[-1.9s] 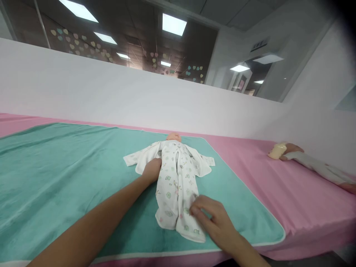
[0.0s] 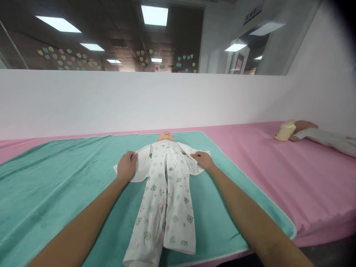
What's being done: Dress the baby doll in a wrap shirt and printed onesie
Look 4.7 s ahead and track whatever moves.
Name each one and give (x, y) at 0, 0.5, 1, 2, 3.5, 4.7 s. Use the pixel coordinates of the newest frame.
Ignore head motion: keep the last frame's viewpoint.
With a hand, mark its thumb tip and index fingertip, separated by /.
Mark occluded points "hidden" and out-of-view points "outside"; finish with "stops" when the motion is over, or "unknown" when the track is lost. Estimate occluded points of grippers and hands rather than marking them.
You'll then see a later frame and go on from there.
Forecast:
left hand: (136, 154)/(136, 156) (170, 156)/(173, 157) (161, 146)/(161, 143) (154, 175)/(156, 175) (145, 178)/(146, 182) (150, 179)/(148, 183)
right hand: (192, 153)/(198, 159) (195, 145)/(192, 148) (172, 157)/(171, 160) (172, 167)/(178, 174) (186, 174)/(191, 177) (182, 173)/(187, 171)

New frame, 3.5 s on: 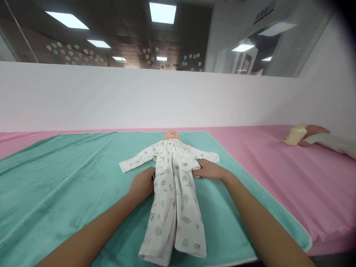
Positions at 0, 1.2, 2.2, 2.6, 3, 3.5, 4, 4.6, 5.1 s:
left hand: (152, 177)/(153, 181) (158, 178)/(156, 181) (168, 183)/(173, 182) (164, 183)/(168, 184) (166, 178)/(172, 175) (161, 145)/(161, 145) (166, 143)/(165, 147) (168, 137)/(167, 140) (168, 139)/(166, 143)
right hand: (195, 175)/(199, 177) (192, 174)/(196, 172) (178, 167)/(180, 176) (181, 165)/(185, 171) (177, 170)/(183, 176) (172, 150)/(177, 152) (171, 142)/(175, 144) (171, 134)/(170, 139) (170, 139)/(172, 144)

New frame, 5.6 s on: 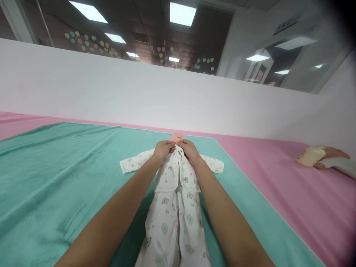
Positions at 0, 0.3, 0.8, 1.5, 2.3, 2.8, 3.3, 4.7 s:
left hand: (176, 144)/(176, 145) (177, 144)/(176, 146) (178, 145)/(177, 144) (174, 147)/(174, 141) (175, 147)/(173, 142) (174, 148)/(174, 143) (173, 154)/(177, 153) (177, 153)/(177, 153)
right hand: (178, 144)/(179, 146) (178, 144)/(179, 145) (178, 146)/(177, 145) (178, 145)/(178, 145) (177, 146)/(178, 145) (179, 146)/(179, 145) (176, 159)/(181, 158) (184, 155)/(179, 153)

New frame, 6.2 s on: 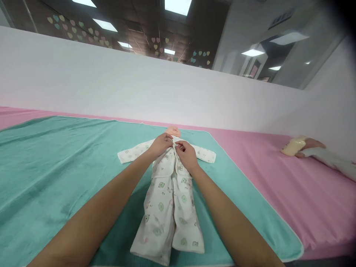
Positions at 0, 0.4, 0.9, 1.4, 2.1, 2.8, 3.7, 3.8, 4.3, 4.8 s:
left hand: (173, 144)/(173, 140) (174, 143)/(172, 140) (175, 145)/(173, 140) (174, 145)/(174, 141) (175, 146)/(174, 142) (170, 147)/(171, 147) (175, 154)/(174, 156) (176, 153)/(175, 155) (179, 156)/(177, 156) (179, 155)/(177, 155)
right hand: (178, 147)/(175, 143) (178, 147)/(176, 145) (176, 148)/(177, 144) (177, 147)/(176, 144) (178, 146)/(176, 145) (178, 150)/(180, 153) (180, 154)/(179, 158) (180, 153)/(179, 158) (179, 154)/(180, 160) (180, 158)/(179, 159)

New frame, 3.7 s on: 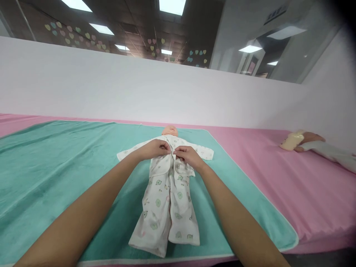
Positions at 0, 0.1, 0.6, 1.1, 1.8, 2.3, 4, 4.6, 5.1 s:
left hand: (171, 152)/(170, 154) (171, 151)/(171, 153) (174, 154)/(173, 154) (174, 153)/(172, 153) (171, 156)/(172, 155) (169, 157)/(169, 153) (128, 150)/(127, 150) (118, 143)/(115, 139) (117, 154)/(117, 145)
right hand: (175, 152)/(175, 156) (176, 152)/(175, 157) (175, 152)/(176, 158) (175, 156)/(174, 158) (171, 161)/(174, 157) (171, 161)/(174, 156) (214, 151)/(215, 151) (214, 149)/(216, 143) (212, 157)/(214, 149)

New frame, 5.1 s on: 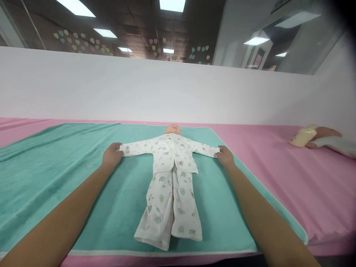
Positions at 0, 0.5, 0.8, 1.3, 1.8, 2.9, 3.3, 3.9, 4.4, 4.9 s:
white printed baby pants: (171, 202) (171, 202) (171, 202) (171, 202) (171, 201) (170, 202) (170, 202) (169, 201) (178, 198) (175, 202)
left hand: (123, 154)/(122, 145) (125, 152)/(124, 146) (153, 168)/(154, 169) (156, 172)/(157, 173) (154, 172)/(150, 177) (151, 175)/(148, 178) (152, 174)/(149, 178) (152, 174)/(148, 178) (151, 174)/(147, 178) (158, 169)/(149, 178)
right hand: (216, 155)/(218, 146) (215, 153)/(216, 147) (194, 169)/(193, 161) (198, 174)/(203, 169) (197, 179)/(200, 174) (187, 214)/(200, 218) (191, 209)/(201, 209) (193, 201)/(197, 208) (213, 200)/(225, 207) (205, 191)/(213, 200)

